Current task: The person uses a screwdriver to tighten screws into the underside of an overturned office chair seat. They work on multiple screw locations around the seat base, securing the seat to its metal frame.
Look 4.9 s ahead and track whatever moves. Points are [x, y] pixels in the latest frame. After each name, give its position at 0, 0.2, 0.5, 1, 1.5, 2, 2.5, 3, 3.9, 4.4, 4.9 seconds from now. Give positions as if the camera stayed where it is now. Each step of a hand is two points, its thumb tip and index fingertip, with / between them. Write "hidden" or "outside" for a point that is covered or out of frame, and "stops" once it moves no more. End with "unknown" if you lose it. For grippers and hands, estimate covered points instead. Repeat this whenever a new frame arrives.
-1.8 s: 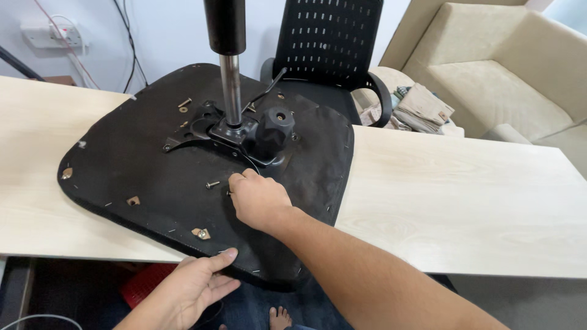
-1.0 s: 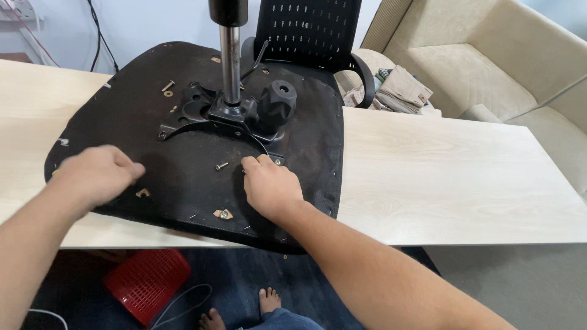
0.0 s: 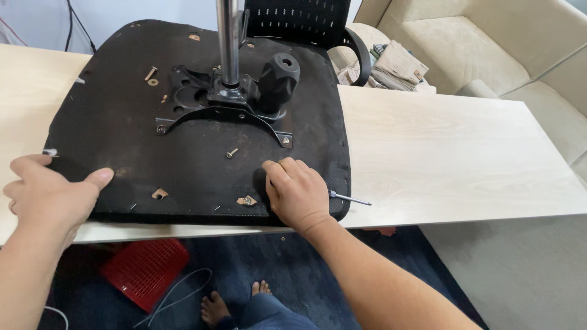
black office chair seat with metal column: [206, 126] [213, 123] [222, 126] [236, 128] stops
black-handled screwdriver: [319, 192] [326, 185] [330, 181] [281, 170] [178, 184] [182, 162] [196, 122] [171, 84] [128, 113] [95, 129] [112, 128]
small metal screw: hidden hidden hidden [227, 150] [165, 190] [165, 197] [172, 194] [174, 187] hidden hidden hidden
left hand: [106, 178]/[29, 164] [113, 185]/[33, 174] [115, 191]/[36, 183] [160, 196]/[149, 169] [164, 205]/[165, 173] [172, 207]/[172, 195] [182, 201]/[175, 200] [187, 194]/[179, 198] [179, 201]/[173, 187] [173, 169]/[170, 148] [172, 180]/[154, 150]
right hand: [269, 176]/[266, 167] [277, 171]/[275, 163] [281, 170]/[282, 163] [227, 155]/[227, 145] [171, 195]/[164, 187] [173, 174]/[161, 154] [174, 67]/[179, 55] [142, 66]/[145, 54] [91, 115]/[87, 103] [76, 135]/[54, 130] [91, 130]/[68, 122]

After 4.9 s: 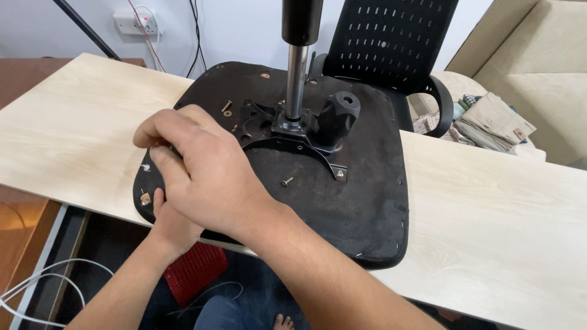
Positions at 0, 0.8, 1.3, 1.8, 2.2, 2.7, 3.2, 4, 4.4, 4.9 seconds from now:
black-handled screwdriver: [172, 151] [201, 149] [191, 150] [197, 172] [199, 169] [200, 161] [206, 159] [239, 158] [241, 165] [244, 164]
left hand: [222, 197]/[215, 168] [221, 223]/[215, 215] [221, 219]/[216, 210] [220, 218]/[215, 216] [220, 218]/[216, 216] [220, 216]/[217, 215] [220, 218]/[218, 216] [217, 216]/[222, 212] [222, 220]/[221, 215] [220, 221]/[220, 216]
right hand: [156, 151]/[143, 143] [169, 139]/[164, 132] [167, 149]/[158, 139] [157, 141]/[166, 127] [167, 147]/[186, 141] [166, 132]/[179, 116] [186, 129]/[201, 126] [243, 140]/[250, 127] [238, 143]/[260, 136] [228, 142]/[251, 140]

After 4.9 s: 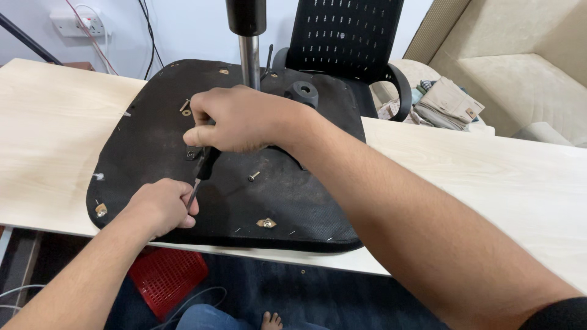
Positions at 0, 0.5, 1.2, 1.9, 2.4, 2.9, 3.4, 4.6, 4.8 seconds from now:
black-handled screwdriver: [207, 160] [219, 164] [219, 162] [215, 158] [216, 158] [194, 165] [198, 158] [179, 165] [179, 163]
right hand: [189, 140]/[213, 137] [206, 136]/[225, 130] [195, 127]/[214, 129] [196, 115]/[202, 113] [195, 119]/[208, 133] [181, 136]/[170, 127] [201, 138]/[194, 125] [147, 124]/[164, 146] [146, 120]/[162, 140]

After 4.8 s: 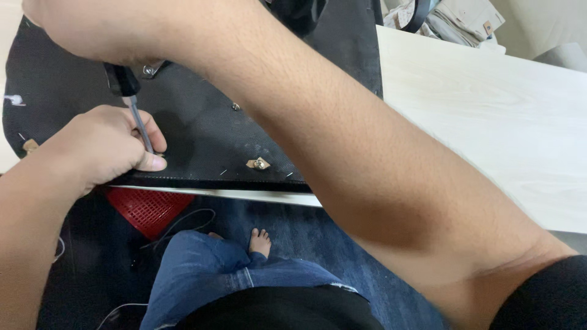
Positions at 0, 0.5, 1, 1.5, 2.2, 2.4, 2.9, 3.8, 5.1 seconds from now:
black-handled screwdriver: [120, 75] [123, 67] [128, 69] [130, 76] [133, 83] [133, 78] [111, 71] [100, 77] [118, 88]
left hand: [164, 163]/[160, 154] [166, 165]/[163, 151] [179, 156]/[176, 143] [175, 164]/[171, 147] [153, 77]/[135, 62] [135, 71]/[138, 52] [147, 67]/[138, 57] [175, 154]/[171, 143] [171, 165]/[168, 155]
right hand: outside/[87, 35] outside/[100, 42] [81, 14]/outside [87, 34]/[129, 15] [107, 49]/[112, 29] [114, 39]/[120, 28] [94, 48]/[89, 19] [66, 50]/[20, 9] [79, 51]/[86, 16]

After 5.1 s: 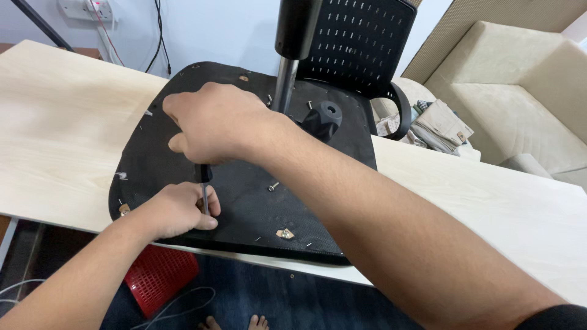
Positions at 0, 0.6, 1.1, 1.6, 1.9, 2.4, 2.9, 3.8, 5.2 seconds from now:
black-handled screwdriver: [203, 168] [205, 166] [199, 174] [196, 174] [191, 184] [202, 177] [191, 176] [196, 170] [183, 173]
right hand: [188, 145]/[192, 124] [205, 150]/[195, 128] [203, 151]/[192, 137] [179, 154]/[190, 133] [159, 160]/[168, 146] [189, 154]/[208, 149] [164, 151]/[163, 133] [209, 143]/[204, 140] [183, 146]/[179, 147]

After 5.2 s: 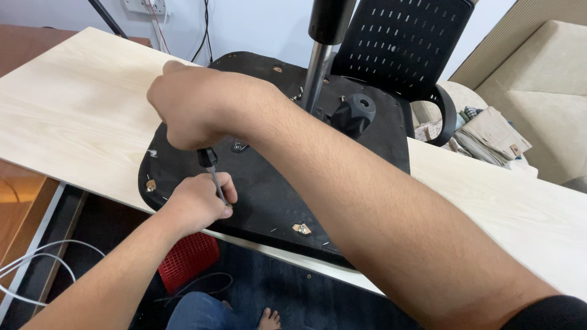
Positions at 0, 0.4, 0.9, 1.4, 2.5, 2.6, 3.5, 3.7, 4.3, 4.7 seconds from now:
black-handled screwdriver: [206, 154] [210, 153] [218, 153] [226, 155] [228, 148] [232, 148] [230, 150] [228, 146] [218, 151] [220, 149]
right hand: [208, 127]/[204, 129] [187, 119]/[201, 117] [225, 121]/[219, 117] [237, 127]/[231, 123] [210, 116]/[226, 105] [223, 114]/[239, 110] [238, 128]/[224, 126] [221, 113]/[232, 108] [222, 123]/[218, 121] [220, 120]/[230, 116]

